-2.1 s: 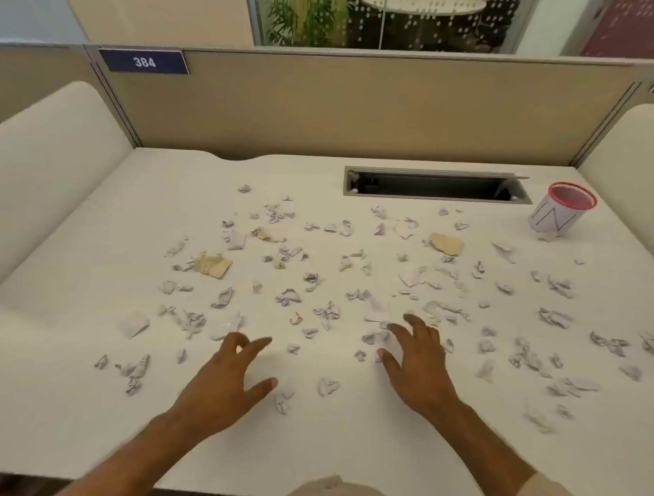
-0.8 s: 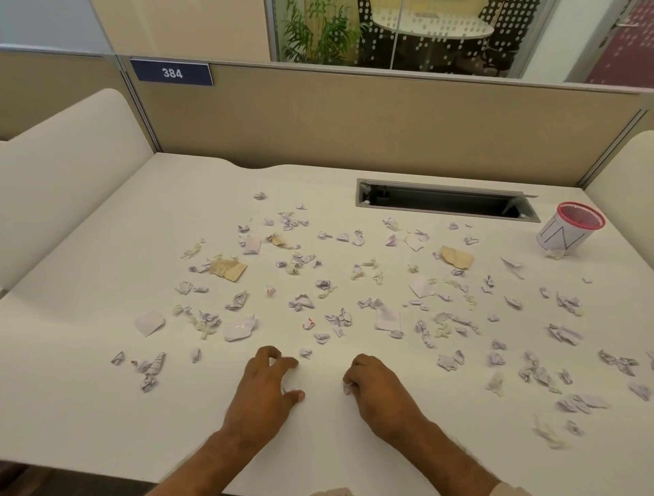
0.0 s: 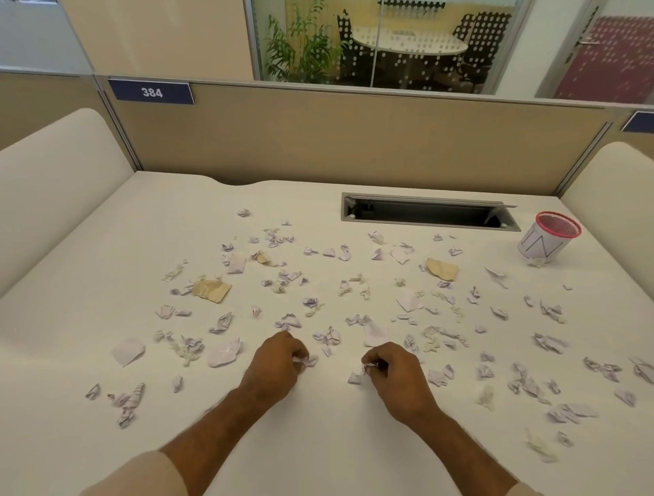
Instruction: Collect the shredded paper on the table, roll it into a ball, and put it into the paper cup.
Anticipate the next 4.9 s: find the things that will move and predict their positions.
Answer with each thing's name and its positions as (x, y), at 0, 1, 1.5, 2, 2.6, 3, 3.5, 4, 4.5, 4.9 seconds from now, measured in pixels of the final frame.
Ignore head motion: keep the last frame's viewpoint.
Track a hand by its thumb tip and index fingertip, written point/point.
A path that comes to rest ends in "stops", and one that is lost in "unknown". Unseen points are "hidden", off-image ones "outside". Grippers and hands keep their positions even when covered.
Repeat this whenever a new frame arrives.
bunch of white paper scraps: (369, 366) (378, 370) (390, 361) (383, 369) (423, 351) (474, 330) (569, 263) (581, 206) hidden hidden
left hand: (302, 361)/(306, 359) (327, 374)/(322, 349) (319, 369)/(322, 368) (372, 364)/(371, 354) (345, 346)/(338, 333) (389, 317)/(369, 290) (390, 318)/(372, 287) (388, 318)/(373, 287) stops
right hand: (373, 367)/(364, 364) (369, 350)/(363, 345) (393, 333)/(385, 342) (373, 339)/(370, 348) (420, 345)/(414, 326) (470, 306)/(470, 313) (568, 253)/(566, 251) (585, 197)/(584, 194) (552, 202)/(555, 201) (568, 192)/(557, 196)

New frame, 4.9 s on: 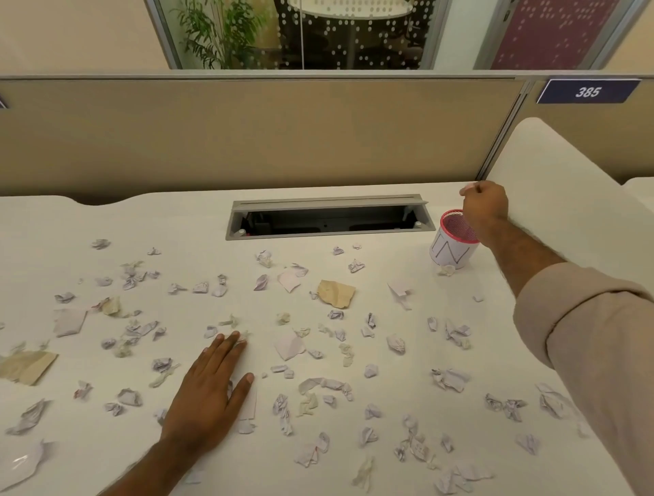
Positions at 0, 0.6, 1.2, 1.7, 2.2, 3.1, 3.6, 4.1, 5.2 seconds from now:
bunch of white paper scraps: (294, 407) (294, 407) (292, 411) (293, 429) (253, 430) (304, 431) (265, 441) (278, 434) (389, 358)
left hand: (248, 374)/(244, 338) (239, 373)/(244, 356) (244, 400)/(245, 374) (229, 405)/(237, 386) (172, 420)/(196, 404) (200, 478)/(195, 486) (231, 408)/(248, 434) (284, 454)/(285, 417) (260, 365)/(241, 328)
right hand: (471, 188)/(462, 192) (393, 268)/(388, 269) (299, 414)/(289, 398) (299, 423)/(290, 416) (234, 445)/(239, 410) (299, 415)/(299, 395) (257, 416)/(244, 418) (283, 394)/(256, 401) (380, 345)/(362, 334)

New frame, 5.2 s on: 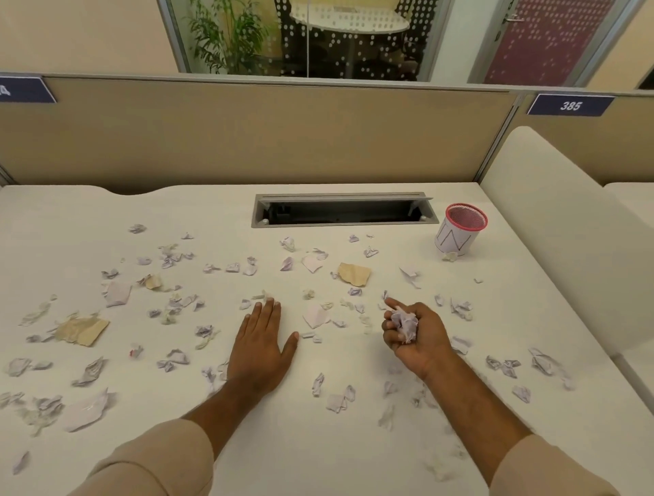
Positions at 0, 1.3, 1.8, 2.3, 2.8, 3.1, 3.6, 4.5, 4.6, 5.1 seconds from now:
bunch of white paper scraps: (405, 324) (466, 220) hidden hidden hidden hidden hidden hidden hidden hidden
bunch of white paper scraps: (360, 397) (360, 397) (360, 397) (360, 397) (365, 394) (368, 398) (365, 379) (315, 389) (311, 386) (357, 380)
left hand: (293, 330)/(274, 300) (294, 330)/(279, 298) (293, 329)/(285, 306) (295, 346)/(301, 332) (354, 411)/(354, 367) (339, 398)/(350, 378) (323, 372)/(324, 361) (306, 356)/(319, 380) (301, 353)/(314, 384) (383, 361)/(400, 379)
right hand: (399, 311)/(382, 303) (477, 191)/(471, 185) (467, 207)/(461, 201) (407, 344)/(397, 332) (371, 407)/(371, 360) (370, 402)/(357, 382) (363, 388)/(361, 368) (334, 393)/(322, 388) (351, 392)/(342, 384) (408, 368)/(414, 358)

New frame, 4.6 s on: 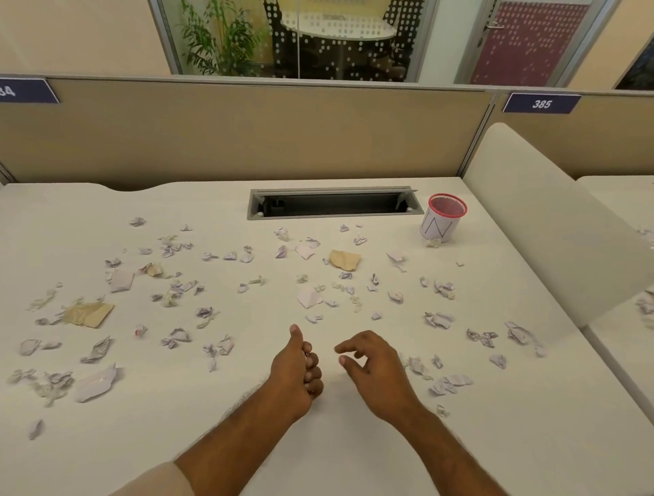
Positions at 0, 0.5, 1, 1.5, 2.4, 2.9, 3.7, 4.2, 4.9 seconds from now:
bunch of white paper scraps: (306, 358) (348, 351) (390, 344) (450, 288) (459, 187) hidden hidden hidden hidden
bunch of white paper scraps: hidden hidden (396, 261) (396, 261) (396, 261) (396, 261) (398, 259) (387, 274) (362, 292)
left hand: (296, 327)/(308, 352) (370, 326)/(385, 342) (351, 326)/(344, 315) (315, 317)/(287, 287) (316, 318)/(294, 285) stops
right hand: (341, 357)/(334, 350) (392, 331)/(397, 322) (387, 328)/(381, 326) (447, 276)/(442, 275) (457, 173)/(459, 172) (455, 176)/(452, 175) (409, 253)/(405, 247) (394, 272)/(384, 271) (372, 310)/(368, 298)

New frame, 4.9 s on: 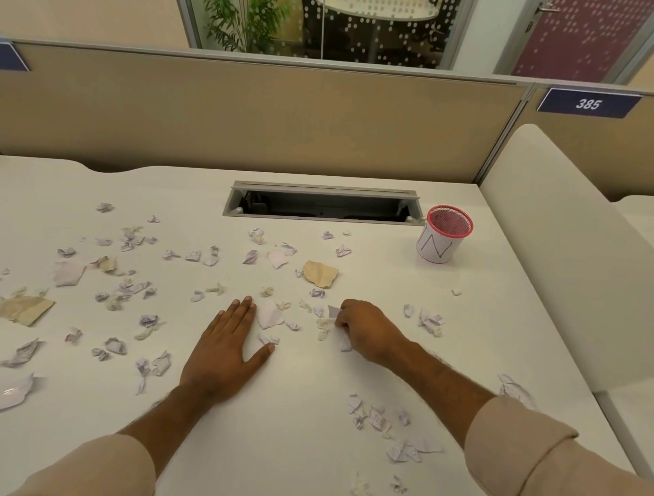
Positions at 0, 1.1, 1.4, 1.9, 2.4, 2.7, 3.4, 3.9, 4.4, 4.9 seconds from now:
bunch of white paper scraps: (334, 313) (447, 226) stops
bunch of white paper scraps: (385, 428) (385, 428) (385, 428) (385, 428) (385, 428) (397, 438) (362, 442) (367, 445) (364, 428) (353, 435)
left hand: (268, 341)/(252, 300) (269, 342)/(252, 301) (268, 342)/(252, 301) (269, 341)/(252, 301) (280, 353)/(271, 323) outside/(380, 409) (333, 425)/(344, 419) (344, 438)/(353, 427) (327, 427)/(336, 425) (337, 432)/(347, 428)
right hand: (340, 338)/(338, 323) (453, 213)/(453, 199) (470, 212)/(457, 207) (425, 331)/(420, 321) (429, 399)/(418, 375) (405, 455)/(412, 403) (385, 440)/(378, 437) (353, 459)/(365, 404) (364, 433)/(355, 407) (378, 430)/(369, 427)

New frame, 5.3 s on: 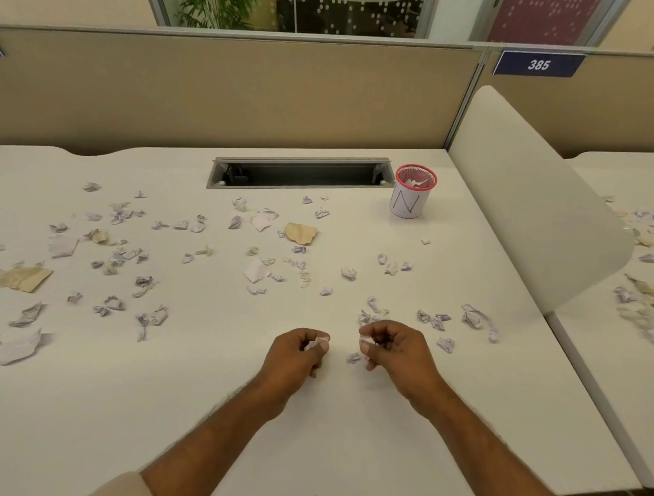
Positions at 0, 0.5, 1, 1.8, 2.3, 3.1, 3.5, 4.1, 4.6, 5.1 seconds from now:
bunch of white paper scraps: (342, 343) (330, 358) (298, 352) (316, 338) (345, 305) (366, 273) (417, 195) (417, 165) (412, 178) (412, 178)
left hand: (323, 343)/(329, 340) (329, 330)/(343, 335) (297, 301)/(297, 332) (312, 300)/(326, 318) (354, 285)/(362, 296) (252, 276)/(226, 250) (252, 278)/(227, 250) (233, 275)/(227, 252) (242, 275)/(226, 250) (241, 275)/(226, 249)
right hand: (363, 346)/(361, 334) (324, 346)/(316, 344) (355, 357)/(352, 352) (329, 322)/(317, 313) unknown

